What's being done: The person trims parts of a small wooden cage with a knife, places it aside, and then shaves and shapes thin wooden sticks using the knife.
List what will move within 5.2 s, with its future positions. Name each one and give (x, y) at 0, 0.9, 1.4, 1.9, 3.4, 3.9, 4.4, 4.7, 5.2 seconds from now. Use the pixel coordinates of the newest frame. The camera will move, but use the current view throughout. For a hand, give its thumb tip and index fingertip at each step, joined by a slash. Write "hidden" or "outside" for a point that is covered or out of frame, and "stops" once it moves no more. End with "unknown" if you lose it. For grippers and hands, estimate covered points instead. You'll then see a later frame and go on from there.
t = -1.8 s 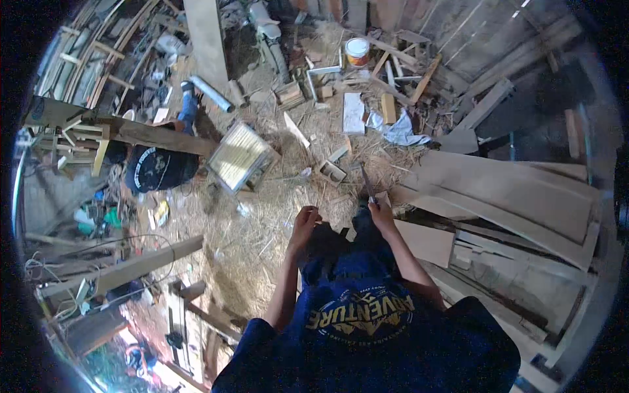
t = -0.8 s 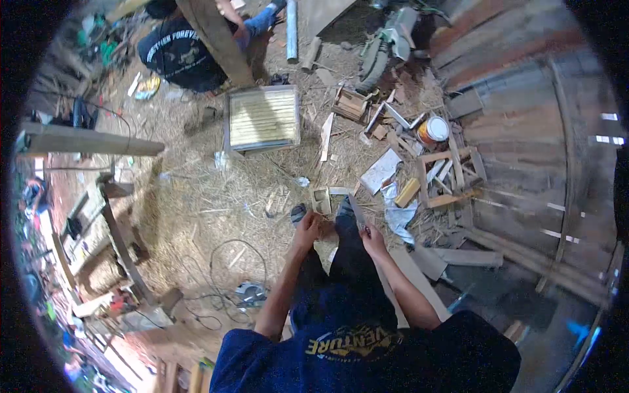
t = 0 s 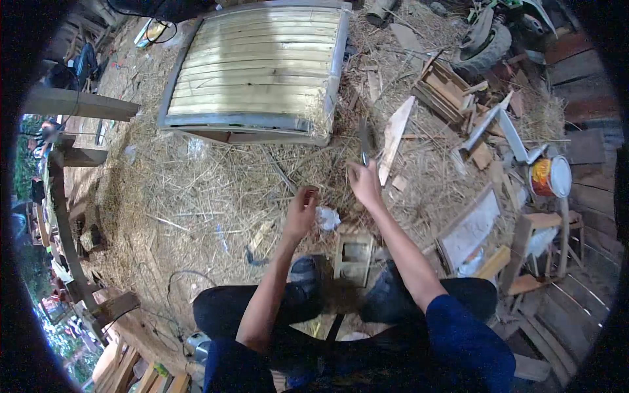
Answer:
knife with dark handle: (365, 149) (354, 143) (423, 139) (452, 150) (473, 155) (463, 148) (436, 143) (425, 139) (423, 175)
thin wooden stick: hidden (335, 170) (378, 176) (415, 150) (438, 170) (431, 171) (397, 181) (393, 180) (385, 203)
left hand: (317, 196)/(317, 189) (326, 184)/(319, 166) (348, 196)/(354, 186) (365, 192)/(369, 189) (411, 208)/(409, 205) (391, 200)/(395, 189) (369, 190)/(368, 185) (371, 186)/(371, 179) (373, 199)/(374, 189)
right hand: (351, 170)/(350, 161) (359, 166)/(355, 158) (413, 173)/(420, 163) (436, 158)/(440, 150) (447, 162)/(442, 167) (433, 164)/(432, 163) (404, 175)/(413, 166) (403, 181)/(411, 174) (405, 212)/(412, 210)

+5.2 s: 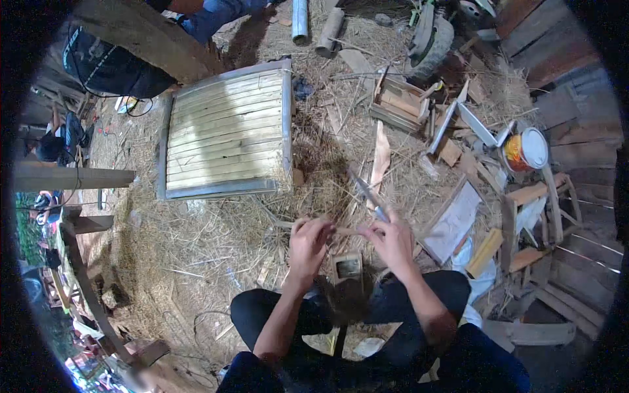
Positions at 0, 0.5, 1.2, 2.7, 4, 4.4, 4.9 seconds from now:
knife with dark handle: (374, 200) outside hidden hidden hidden hidden hidden
thin wooden stick: (344, 231) outside hidden hidden hidden hidden hidden
left hand: (332, 231)/(330, 224) outside unknown
right hand: (363, 234)/(371, 230) outside unknown

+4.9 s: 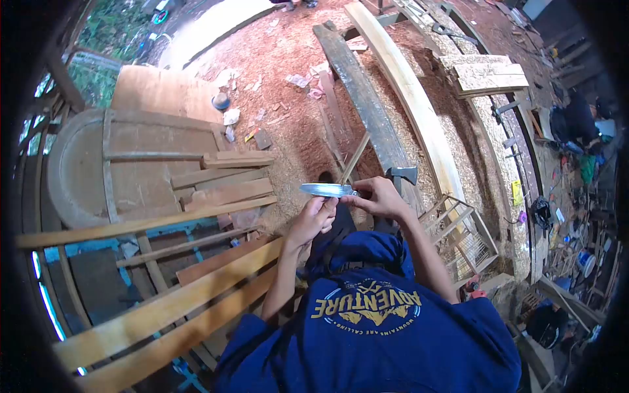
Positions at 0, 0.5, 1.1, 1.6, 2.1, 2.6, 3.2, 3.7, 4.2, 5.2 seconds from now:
knife with dark handle: (336, 191) (306, 119) (349, 102) (389, 96) (385, 100) (379, 107) (387, 95) (394, 107) (382, 106) (376, 120)
thin wooden stick: (333, 195) (300, 119) (332, 91) (380, 94) (379, 96) (369, 99) (376, 84) (387, 93) (375, 91) (368, 109)
left hand: (335, 198)/(342, 203) (295, 122)/(299, 123) (328, 93)/(332, 93) (378, 92)/(380, 95) (375, 93)/(368, 102) (367, 99)/(360, 107) (374, 84)/(371, 92) (383, 93)/(377, 104) (370, 92)/(367, 102) (366, 107)/(355, 117)
right hand: (346, 200)/(358, 193) (307, 132)/(319, 131) (351, 108)/(355, 107) (382, 99)/(394, 108) (383, 105)/(393, 117) (378, 112)/(391, 126) (379, 102)/(387, 118) (393, 114)/(396, 110) (381, 117)/(386, 117) (379, 130)/(384, 130)

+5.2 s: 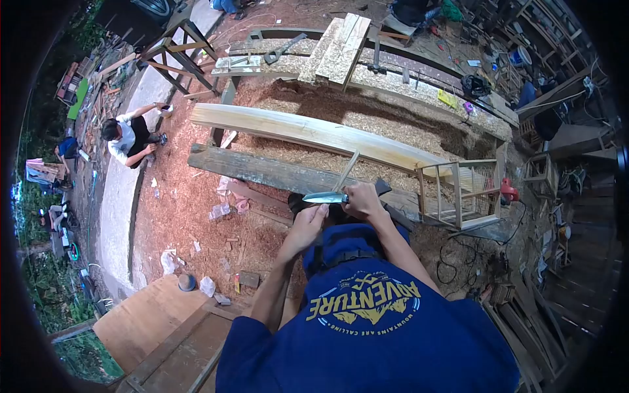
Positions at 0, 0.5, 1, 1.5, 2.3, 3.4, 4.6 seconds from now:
knife with dark handle: (334, 198) (339, 194) (338, 185) (341, 179) (337, 187) (354, 174) (341, 173)
thin wooden stick: (327, 203) (329, 195) (333, 186) (334, 181) (327, 190) (339, 184) (321, 183)
left hand: (325, 205)/(324, 219) (327, 197)/(326, 210) (329, 192)/(332, 201) (331, 187)/(329, 195) (323, 194)/(322, 208) (333, 188)/(329, 203) (317, 187)/(311, 198)
right hand: (345, 203)/(347, 198) (345, 198)/(350, 191) (350, 190)/(353, 186) (350, 185)/(350, 182) (347, 190)/(350, 187) (359, 179)/(366, 180) (348, 182)/(350, 180)

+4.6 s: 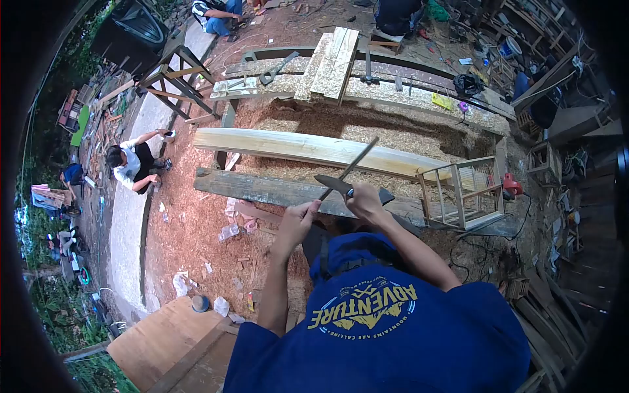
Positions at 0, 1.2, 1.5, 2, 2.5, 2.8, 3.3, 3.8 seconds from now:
thin wooden stick: (321, 198) (311, 200) (303, 217) (307, 202) (296, 202) (304, 193) (303, 202) (295, 204)
left hand: (317, 203)/(313, 213) (318, 195)/(316, 195) (311, 211)/(309, 213) (313, 200)/(309, 201) (299, 200)/(297, 199) (307, 193)/(305, 193) (306, 200)/(303, 202) (298, 202)/(295, 205)

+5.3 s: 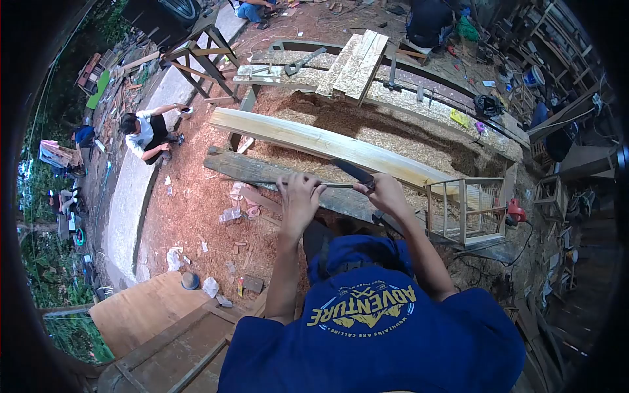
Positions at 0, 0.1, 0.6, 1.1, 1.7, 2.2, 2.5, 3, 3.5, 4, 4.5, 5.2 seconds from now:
knife with dark handle: (360, 175) (368, 169) (382, 176) (394, 180) (393, 234) (340, 250) (336, 250) (428, 180) (449, 159) (458, 152) (458, 149) (465, 215)
thin wooden stick: (300, 184) (311, 171) (331, 135) (353, 148) (360, 195) (357, 230) (358, 221) (427, 169) (439, 144) (453, 148) (457, 151) (473, 205)
left hand: (324, 192)/(319, 184) (322, 178)/(314, 162) (349, 175)/(356, 174) (343, 190)/(349, 197) (328, 235)/(326, 245) (326, 268)/(325, 285) (335, 255)/(341, 262) (403, 203)/(399, 218) (430, 178)/(433, 185) (442, 173)/(444, 182) (430, 181)/(431, 193) (438, 237)/(439, 231)
right hand: (359, 190)/(368, 187) (358, 186)/(366, 189) (361, 190)/(361, 201) (389, 192)/(394, 199) (360, 229)/(369, 223) (351, 263)/(361, 254) (347, 260)/(355, 253) (432, 192)/(437, 190) (456, 168)/(456, 172) (451, 156)/(450, 161) (454, 155)/(452, 160) (457, 220)/(450, 225)

